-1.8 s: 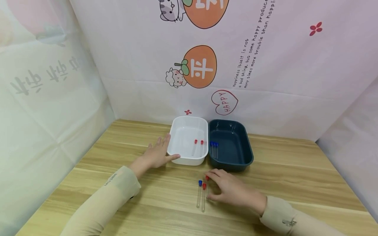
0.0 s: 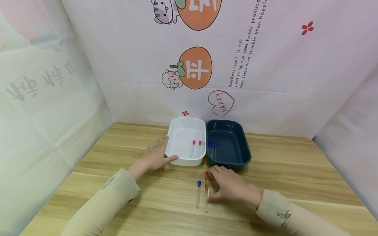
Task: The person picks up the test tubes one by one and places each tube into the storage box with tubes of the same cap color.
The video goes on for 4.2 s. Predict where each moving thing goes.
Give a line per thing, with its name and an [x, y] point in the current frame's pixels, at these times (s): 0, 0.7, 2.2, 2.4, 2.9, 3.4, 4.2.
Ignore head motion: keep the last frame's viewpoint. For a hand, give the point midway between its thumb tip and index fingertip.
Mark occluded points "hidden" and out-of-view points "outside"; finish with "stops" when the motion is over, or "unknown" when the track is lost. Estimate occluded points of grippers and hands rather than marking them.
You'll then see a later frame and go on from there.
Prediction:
red-capped test tube: [207, 185] [207, 173] [192, 146] [191, 144] [187, 140] [178, 142] [174, 143]
right hand: [210, 185] [209, 171] [196, 145] [195, 144] [190, 140] [182, 141] [178, 144]

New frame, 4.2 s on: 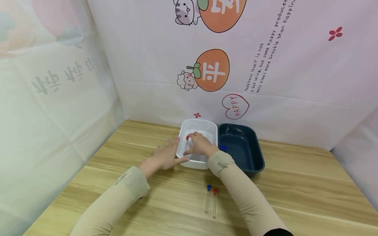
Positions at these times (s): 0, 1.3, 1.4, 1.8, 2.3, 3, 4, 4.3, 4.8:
right hand: [189, 145] [190, 145] [192, 143] [193, 138] [195, 133] [200, 136] [231, 167] [233, 185] [222, 195]

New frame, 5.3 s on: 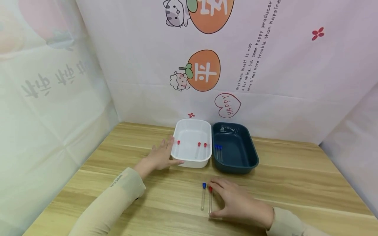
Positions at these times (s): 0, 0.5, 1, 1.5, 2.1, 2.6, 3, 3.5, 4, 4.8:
red-capped test tube: [210, 201] [210, 200] [211, 199] [211, 197] [212, 192] [212, 185] [210, 171] [205, 160] [198, 153] [187, 148]
right hand: [211, 198] [211, 198] [212, 198] [212, 197] [214, 190] [214, 182] [212, 170] [206, 159] [200, 153] [190, 147]

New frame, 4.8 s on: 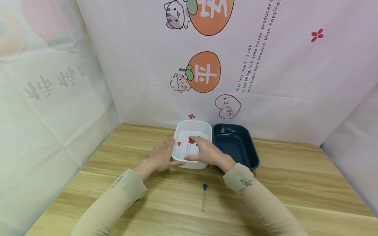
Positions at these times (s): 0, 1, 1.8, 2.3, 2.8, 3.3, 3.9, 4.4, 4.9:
right hand: [191, 148] [190, 148] [190, 150] [189, 149] [189, 141] [192, 136] [202, 137] [215, 152] [219, 175]

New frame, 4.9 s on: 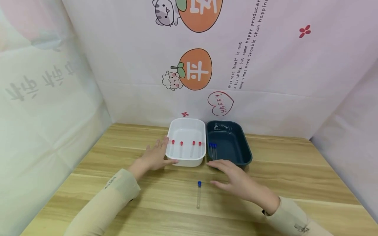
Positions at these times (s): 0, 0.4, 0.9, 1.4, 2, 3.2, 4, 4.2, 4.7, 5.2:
blue-capped test tube: [199, 195] [199, 195] [199, 195] [198, 195] [199, 195] [209, 168] [225, 144] [226, 142] [223, 147] [221, 151]
right hand: [213, 173] [210, 182] [202, 192] [201, 193] [201, 194] [212, 167] [229, 143] [229, 141] [227, 146] [224, 149]

